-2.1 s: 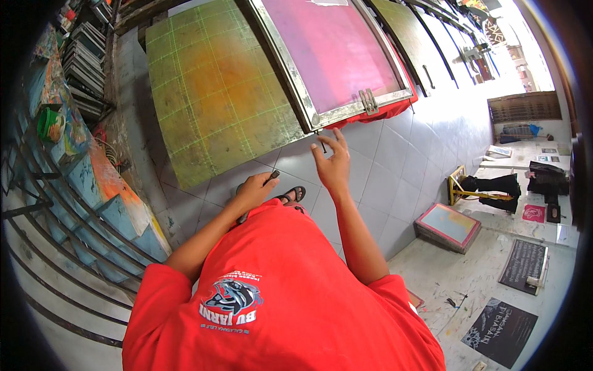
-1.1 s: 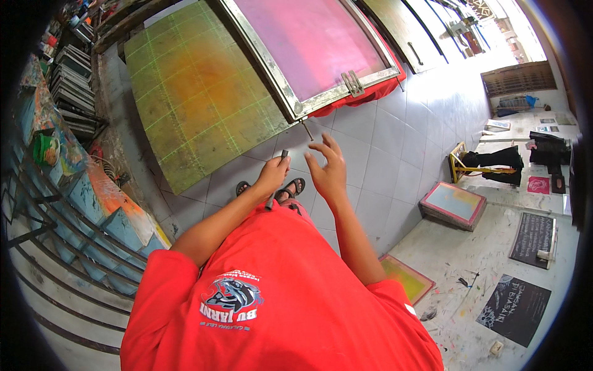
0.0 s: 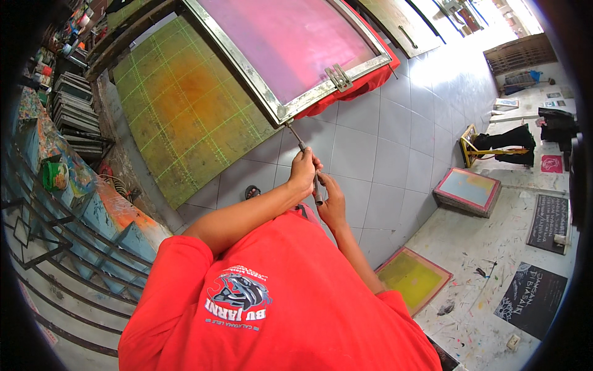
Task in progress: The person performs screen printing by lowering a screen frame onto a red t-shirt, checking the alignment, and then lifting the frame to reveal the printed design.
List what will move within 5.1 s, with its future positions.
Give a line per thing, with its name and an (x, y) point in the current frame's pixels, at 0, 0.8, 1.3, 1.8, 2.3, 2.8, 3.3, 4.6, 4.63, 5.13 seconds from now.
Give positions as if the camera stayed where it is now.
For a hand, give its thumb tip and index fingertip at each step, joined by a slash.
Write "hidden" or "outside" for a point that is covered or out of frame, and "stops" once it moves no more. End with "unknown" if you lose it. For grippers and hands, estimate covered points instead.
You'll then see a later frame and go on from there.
Y-shaped socket wrench: (313, 176) (319, 170) (319, 170) (321, 163) (317, 170) (321, 170) (319, 171) (320, 160) (321, 162) (308, 171)
right hand: (318, 190)/(320, 173) (335, 173)/(332, 177) (352, 174)/(321, 180) (323, 174)/(321, 168) (342, 169)/(333, 163) (329, 181)/(334, 166) (322, 187)/(327, 173) (339, 164)/(336, 149) (336, 163)/(334, 149) (314, 183)/(301, 186)

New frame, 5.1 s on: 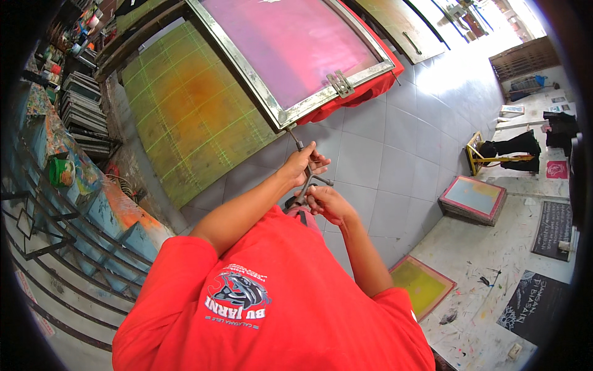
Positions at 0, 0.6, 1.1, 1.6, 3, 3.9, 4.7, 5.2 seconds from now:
Y-shaped socket wrench: (309, 176) (310, 174) (310, 172) (315, 166) (302, 173) (303, 175) (304, 173) (299, 201)
left hand: (313, 142)/(315, 153) (309, 147)/(310, 159) (310, 154)/(312, 161) (305, 150)/(307, 156) (288, 154)/(294, 163) (291, 165)/(298, 169) (296, 166)/(295, 175) (288, 185)/(287, 198)
right hand: (315, 187)/(301, 190) (299, 199)/(291, 192) (304, 193)/(306, 189) (348, 174)/(322, 167) (374, 134)/(369, 130) (393, 89)/(390, 94) stops

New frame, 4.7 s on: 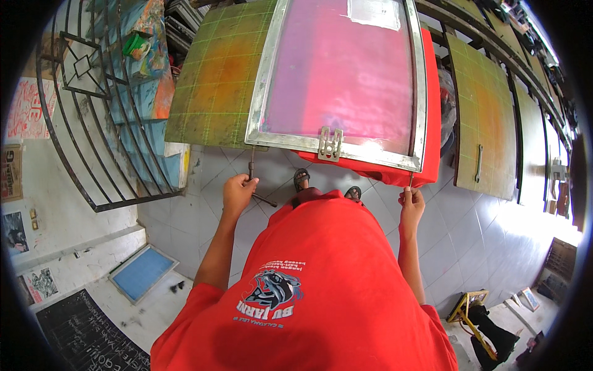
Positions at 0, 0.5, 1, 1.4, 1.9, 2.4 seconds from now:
Y-shaped socket wrench: (252, 190) (232, 205) (189, 134) (197, 120) stops
left hand: (255, 180)/(250, 186) (239, 188)/(230, 196) (193, 125)/(186, 135) (202, 111)/(199, 110) (250, 136)/(228, 111) (254, 150)/(237, 119)
right hand: (407, 187)/(404, 192) (409, 189)/(405, 196) (415, 186)/(414, 181) stops

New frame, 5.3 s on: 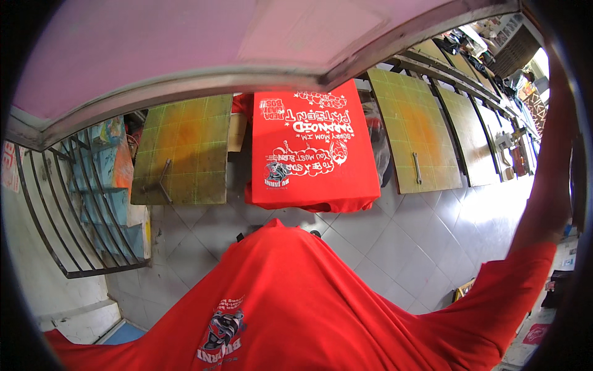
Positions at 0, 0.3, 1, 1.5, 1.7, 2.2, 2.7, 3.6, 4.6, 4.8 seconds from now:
metal screen printing frame with pink mesh: hidden (272, 52) (308, 131) (307, 134) (302, 134) stops

